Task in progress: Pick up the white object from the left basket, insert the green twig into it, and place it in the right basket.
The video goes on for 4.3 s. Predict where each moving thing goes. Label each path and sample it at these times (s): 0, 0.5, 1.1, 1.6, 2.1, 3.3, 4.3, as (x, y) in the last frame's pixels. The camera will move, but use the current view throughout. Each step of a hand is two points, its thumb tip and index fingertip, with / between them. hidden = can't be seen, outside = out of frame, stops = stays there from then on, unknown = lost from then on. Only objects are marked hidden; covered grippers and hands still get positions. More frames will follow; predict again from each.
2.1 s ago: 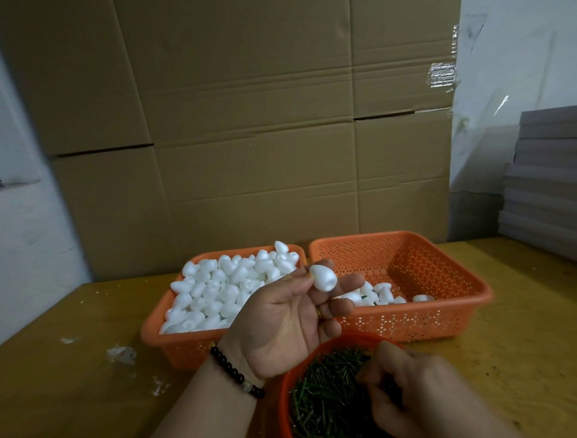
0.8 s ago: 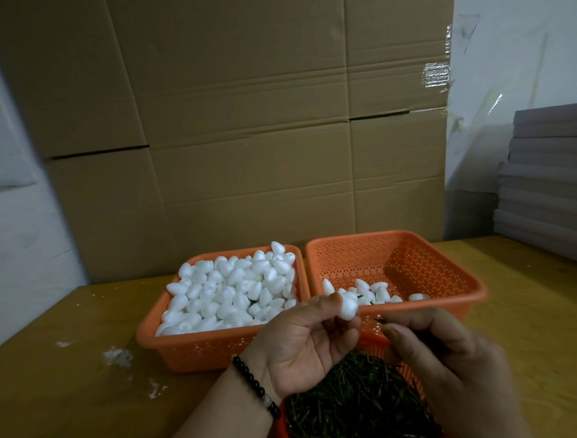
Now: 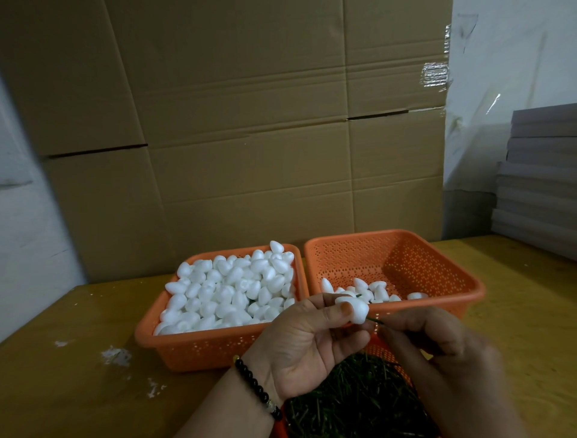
white foam bud: (354, 310) (352, 305) (357, 309) (358, 310) (355, 307) (364, 317) (364, 316)
green twig: (376, 321) (385, 313) (379, 321) (374, 322) (376, 317) (381, 327) (381, 323)
left hand: (363, 317)/(366, 308) (355, 309)/(363, 306) (358, 314)/(368, 305) (360, 318)/(366, 305) (360, 316)/(363, 304) (371, 333)/(365, 307) (369, 329)/(365, 307)
right hand: (382, 333)/(378, 321) (389, 330)/(383, 318) (378, 321)/(392, 330) (373, 336)/(377, 331) (385, 336)/(387, 328) (383, 337)/(384, 333) (381, 338)/(381, 335)

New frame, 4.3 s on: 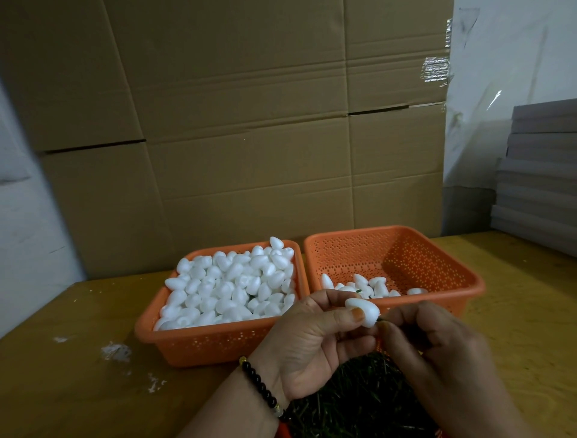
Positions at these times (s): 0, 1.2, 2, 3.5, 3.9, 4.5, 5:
white foam bud: (364, 312) (349, 299) (343, 290) (350, 281) stops
green twig: (380, 319) (360, 286) hidden (354, 287) stops
left hand: (370, 323)/(366, 302) (352, 301)/(364, 295) (340, 289)/(349, 287) unknown
right hand: (382, 333)/(382, 330) (376, 341)/(388, 320) (368, 346)/(379, 322) unknown

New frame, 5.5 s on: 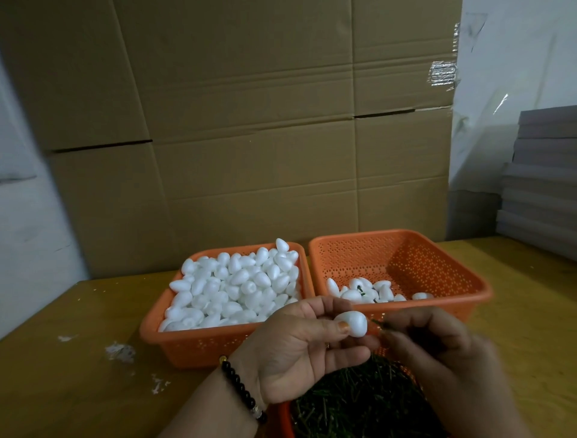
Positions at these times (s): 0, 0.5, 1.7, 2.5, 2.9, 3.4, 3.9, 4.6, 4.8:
white foam bud: (352, 323) (341, 309) (353, 311) (361, 316) (365, 319) stops
green twig: (378, 323) (391, 321) (382, 316) (379, 324) stops
left hand: (357, 338)/(364, 313) (350, 318)/(354, 293) (358, 319)/(358, 296) (364, 322)/(378, 312) (371, 330)/(382, 317) stops
right hand: (384, 344)/(383, 323) (383, 338)/(385, 327) (391, 336)/(392, 304) (388, 333)/(383, 324) (383, 333)/(384, 328) (377, 339)/(387, 327) (385, 339)/(385, 331) (388, 328)/(384, 323) (389, 327)/(385, 322)

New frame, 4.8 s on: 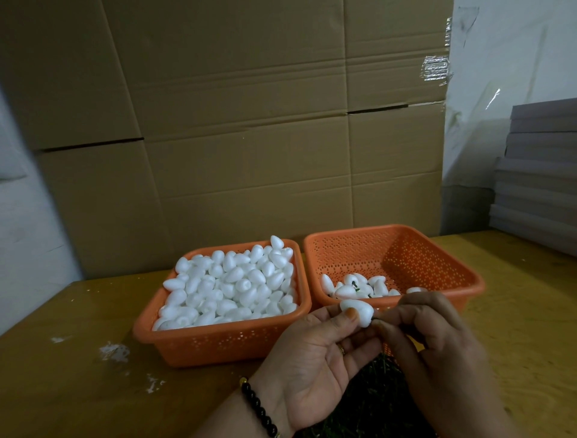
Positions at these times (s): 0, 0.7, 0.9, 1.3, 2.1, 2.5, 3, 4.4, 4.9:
white foam bud: (359, 312) (358, 312) (357, 311) (354, 309) (339, 298) (336, 308) (341, 311) hidden hidden
green twig: (374, 320) (374, 318) (374, 318) (374, 317) (338, 311) (320, 308) (340, 297) hidden hidden
left hand: (365, 321)/(374, 309) (365, 319)/(375, 309) (364, 319)/(374, 308) (361, 316)/(371, 308) (349, 307)/(342, 283) (353, 321)/(345, 292) (351, 316)/(340, 287) (280, 294)/(279, 270) (274, 274)/(277, 256)
right hand: (382, 321)/(378, 317) (381, 321)/(378, 317) (374, 322)/(374, 312) (376, 328)/(374, 312) (373, 336)/(375, 307) stops

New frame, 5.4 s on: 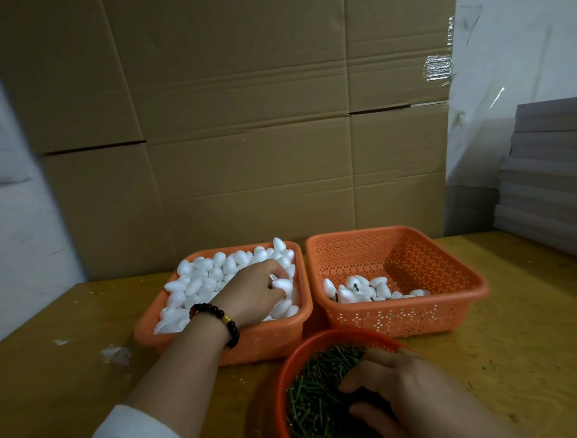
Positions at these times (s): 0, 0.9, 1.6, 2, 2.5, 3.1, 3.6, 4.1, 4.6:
white foam bud: (282, 285) (336, 288) (328, 282) (331, 283) (319, 280) (335, 287) (341, 288) (350, 300) (363, 310)
green twig: hidden hidden hidden hidden hidden hidden (368, 332) (382, 316) (382, 323)
left hand: (283, 280)/(289, 281) (338, 287)/(348, 287) (334, 291)/(340, 267) (333, 289)/(347, 267) (317, 272)/(345, 278) (349, 310)/(346, 275) (342, 294)/(341, 262) (352, 302)/(367, 296) (367, 312)/(377, 313)
right hand: (342, 412)/(323, 376) (373, 393)/(347, 374) (374, 394)/(346, 376) (360, 364)/(360, 351) (355, 367)/(363, 348) (376, 373)/(360, 356) (381, 336)/(374, 329) (384, 330)/(389, 307) (377, 332)/(386, 322)

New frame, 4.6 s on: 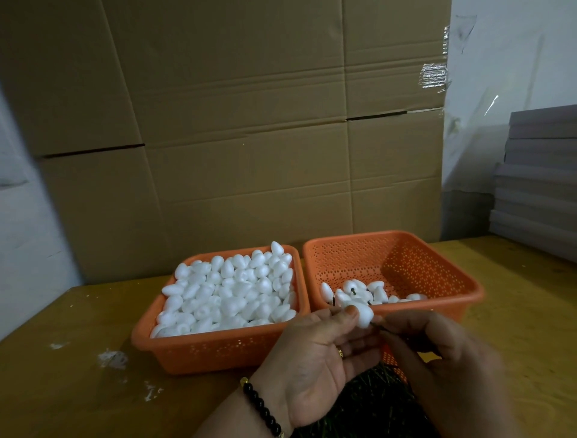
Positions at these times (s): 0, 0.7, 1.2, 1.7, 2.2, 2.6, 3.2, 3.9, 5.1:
white foam bud: (361, 314) (361, 317) (361, 319) (361, 320) (359, 318) (352, 311) (342, 300) (355, 268) (409, 292)
green twig: (379, 327) (376, 327) (376, 326) (375, 327) (375, 326) (366, 315) (348, 281) hidden hidden
left hand: (364, 316)/(374, 317) (366, 318)/(381, 324) (365, 319)/(378, 321) (363, 319)/(376, 323) (363, 318)/(375, 319) (354, 314)/(361, 299) (349, 311)/(348, 289) (349, 264)/(351, 261) unknown
right hand: (374, 336)/(383, 326) (382, 339)/(383, 332) (380, 345)/(383, 335) (377, 347)/(381, 334) (369, 344)/(379, 322) (369, 346)/(382, 323) (364, 350)/(381, 336) (354, 383)/(355, 365) unknown

